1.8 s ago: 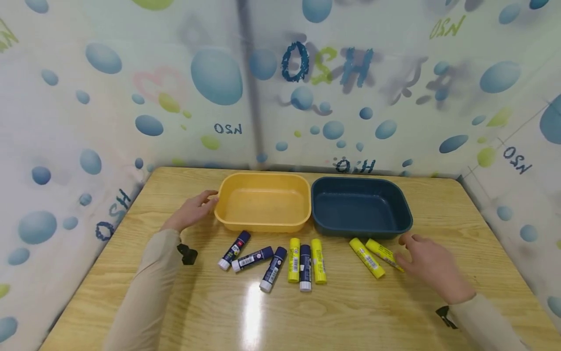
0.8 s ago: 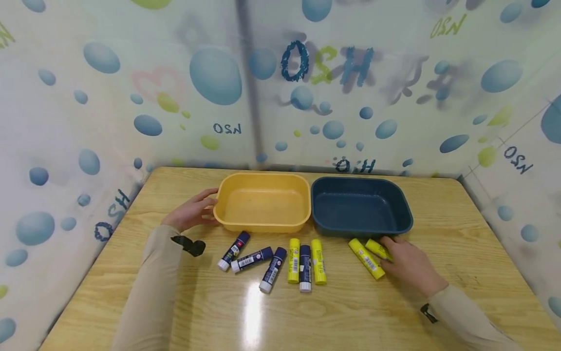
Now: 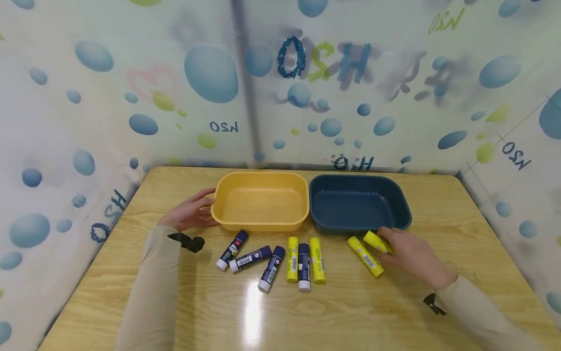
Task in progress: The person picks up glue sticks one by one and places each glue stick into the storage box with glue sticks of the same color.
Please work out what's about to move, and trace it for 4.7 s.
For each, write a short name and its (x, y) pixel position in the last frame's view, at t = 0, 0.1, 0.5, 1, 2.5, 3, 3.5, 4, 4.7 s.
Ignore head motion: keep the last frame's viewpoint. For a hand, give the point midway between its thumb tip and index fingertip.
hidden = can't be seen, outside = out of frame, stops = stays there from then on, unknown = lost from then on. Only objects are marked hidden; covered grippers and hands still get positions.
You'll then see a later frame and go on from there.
yellow glue stick: (382, 247) (380, 245) (377, 235) (369, 212) (323, 209) (318, 210) stops
right hand: (376, 249) (372, 249) (367, 236) (358, 212) (315, 208) (313, 202) (327, 213) (349, 239) (359, 259)

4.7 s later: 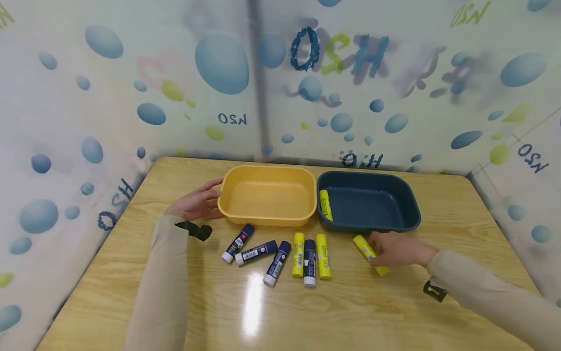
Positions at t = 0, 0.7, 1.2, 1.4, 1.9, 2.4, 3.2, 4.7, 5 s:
yellow glue stick: (371, 254) (365, 259) (363, 264) (362, 263) (366, 247) (368, 235) (359, 206) (337, 206) (335, 207)
right hand: (366, 258) (354, 257) (350, 259) (349, 258) (355, 245) (356, 232) (348, 204) (329, 202) (329, 204)

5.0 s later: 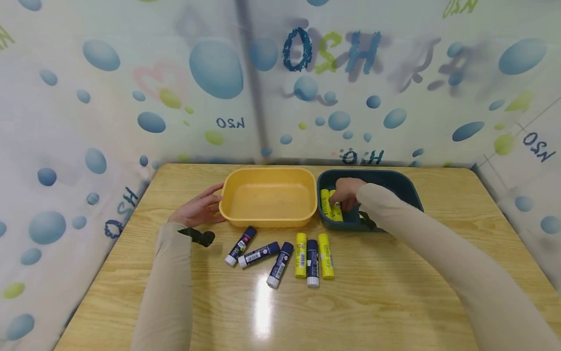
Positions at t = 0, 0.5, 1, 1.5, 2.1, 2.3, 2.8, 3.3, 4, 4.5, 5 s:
yellow glue stick: (326, 256) (326, 256) (326, 256) (326, 256) (326, 256) (326, 256) (325, 256) (326, 256) (331, 256) (342, 242) (355, 222)
right hand: (330, 203) (330, 194) (336, 200) (333, 219) (328, 250) (327, 256) (324, 260) (322, 260) (328, 259) (339, 246) (351, 227)

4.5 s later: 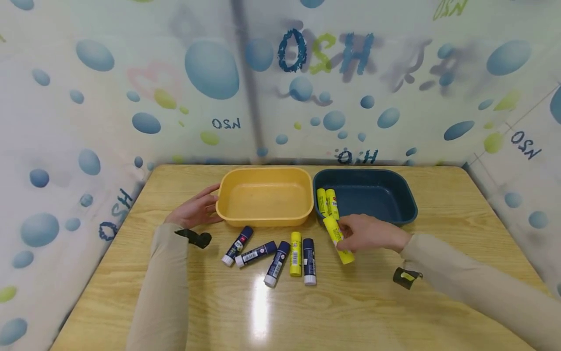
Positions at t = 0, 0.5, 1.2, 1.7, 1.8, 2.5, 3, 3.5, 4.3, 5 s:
yellow glue stick: (338, 240) (351, 220) (352, 201) (349, 197) (347, 198) (343, 202) stops
right hand: (335, 244) (346, 225) (348, 208) (343, 205) (342, 206) (336, 205) (336, 207) (338, 204) (328, 226) (312, 254)

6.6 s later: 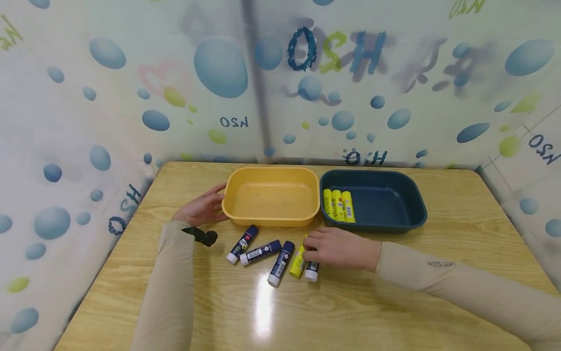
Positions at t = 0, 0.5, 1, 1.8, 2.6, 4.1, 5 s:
navy glue stick with white base: (314, 262) (312, 253) (309, 248) (304, 234) (298, 202) hidden hidden
right hand: (307, 259) (307, 250) (305, 245) (300, 233) (293, 202) (293, 210) (288, 219)

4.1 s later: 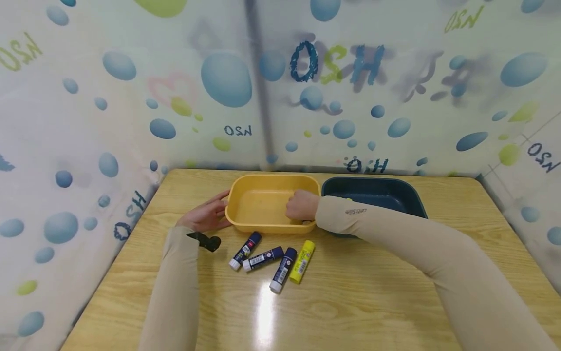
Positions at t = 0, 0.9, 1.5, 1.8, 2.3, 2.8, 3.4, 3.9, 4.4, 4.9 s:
yellow glue stick: (302, 261) (302, 261) (302, 261) (302, 261) (306, 263) (314, 264) (327, 259) (337, 251) (351, 229) (359, 216)
right hand: (295, 215) (291, 224) (296, 254) (293, 263) (297, 267) (307, 267) (322, 264) (334, 257) (348, 237) (355, 222)

